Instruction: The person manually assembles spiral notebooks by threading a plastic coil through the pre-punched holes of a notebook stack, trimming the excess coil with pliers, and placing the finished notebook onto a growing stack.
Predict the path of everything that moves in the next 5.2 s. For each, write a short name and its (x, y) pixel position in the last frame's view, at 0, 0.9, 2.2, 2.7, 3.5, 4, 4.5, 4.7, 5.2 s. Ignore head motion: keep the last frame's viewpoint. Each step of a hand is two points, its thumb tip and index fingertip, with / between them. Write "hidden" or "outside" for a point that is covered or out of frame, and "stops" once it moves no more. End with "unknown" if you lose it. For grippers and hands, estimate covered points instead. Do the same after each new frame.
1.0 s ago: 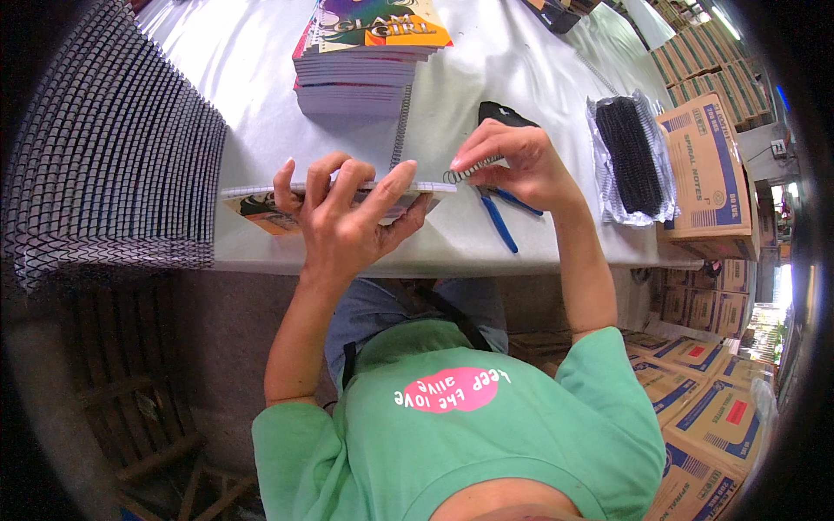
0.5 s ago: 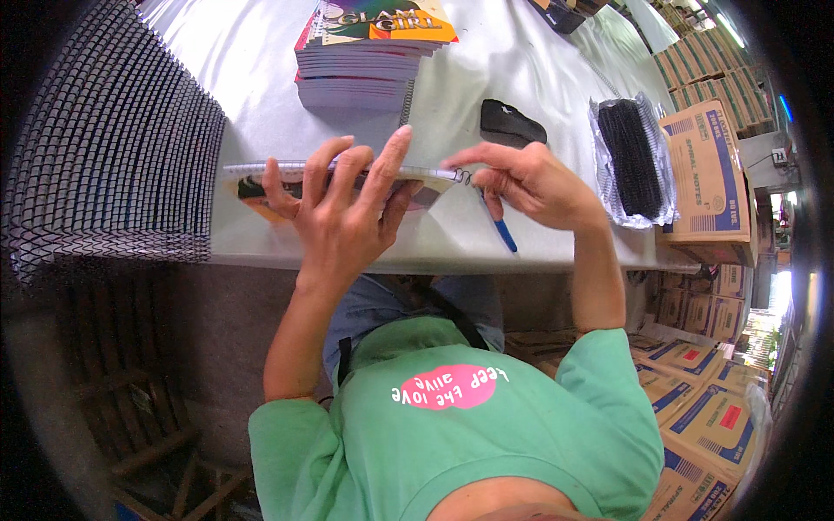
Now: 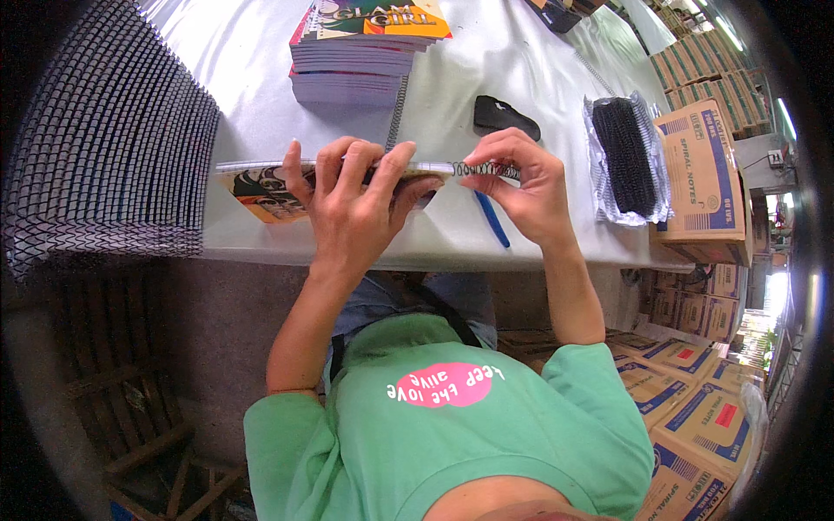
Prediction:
colorful Glam Girl notebook: (332, 185) (343, 186) (339, 186) (372, 186) (373, 178) (375, 182) (388, 176) (377, 175) (374, 163)
black spiral binding coil: (495, 169) (483, 184) (495, 203) (469, 176) (423, 159) (410, 171) (418, 148) (402, 138) (387, 124)
black rubber pad: (504, 117) (504, 117) (470, 143) (461, 132) (397, 78) (310, 124) (362, 35) (423, 8) (315, 190)
left hand: (429, 183)/(404, 154) (431, 190)/(386, 172) (437, 203)/(386, 125) (386, 183)/(327, 151) (361, 164)/(271, 122) (356, 173)/(273, 125) (310, 137)/(299, 124) (293, 143)/(288, 134) (293, 170)/(282, 160)
right hand: (465, 181)/(465, 159) (480, 177)/(460, 167) (466, 170)/(454, 150) (423, 143)/(401, 129) (384, 129)/(350, 109) (334, 131)/(295, 115) (367, 87)/(349, 50) (457, 50)/(451, 15) (362, 219)/(350, 172)

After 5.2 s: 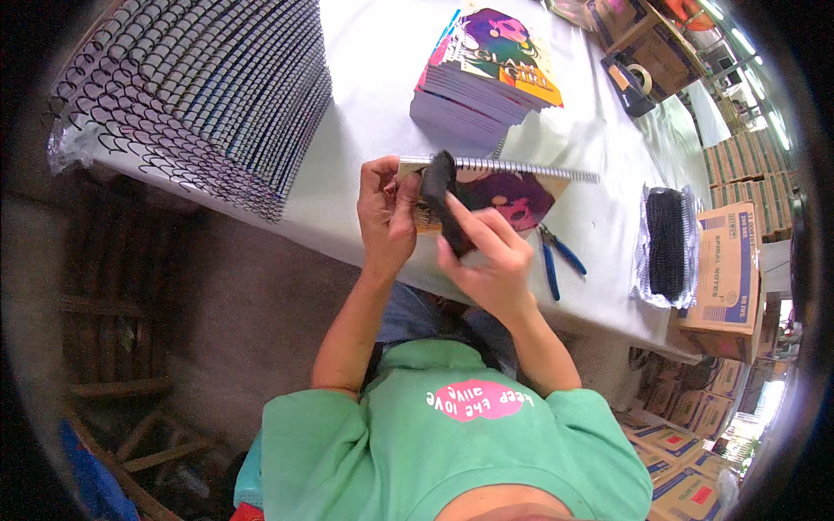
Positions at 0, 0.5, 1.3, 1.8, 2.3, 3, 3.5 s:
colorful Glam Girl notebook: (485, 195) (472, 229) (479, 225) (475, 201) (515, 195) (521, 180) (515, 180)
black spiral binding coil: (506, 167) (509, 229) (502, 211) (489, 170) (522, 185) (529, 171) (534, 124)
black rubber pad: (446, 202) (474, 138) (447, 153) (579, 199) stops
blue-handled pliers: (556, 254) (556, 254) (556, 254) (556, 254) (537, 269) (509, 299) (584, 268)
left hand: (413, 177)/(403, 164) (407, 165)/(399, 146) (414, 162)/(403, 154) (424, 166)/(414, 161) (469, 210)/(458, 188) (473, 222)/(469, 199) (342, 167)/(358, 124)
right hand: (462, 240)/(470, 197) (493, 164)/(481, 143) (475, 170)/(454, 147) (558, 249)/(578, 221) (519, 303)/(536, 248) (525, 313)/(498, 269) (566, 242)/(587, 199)

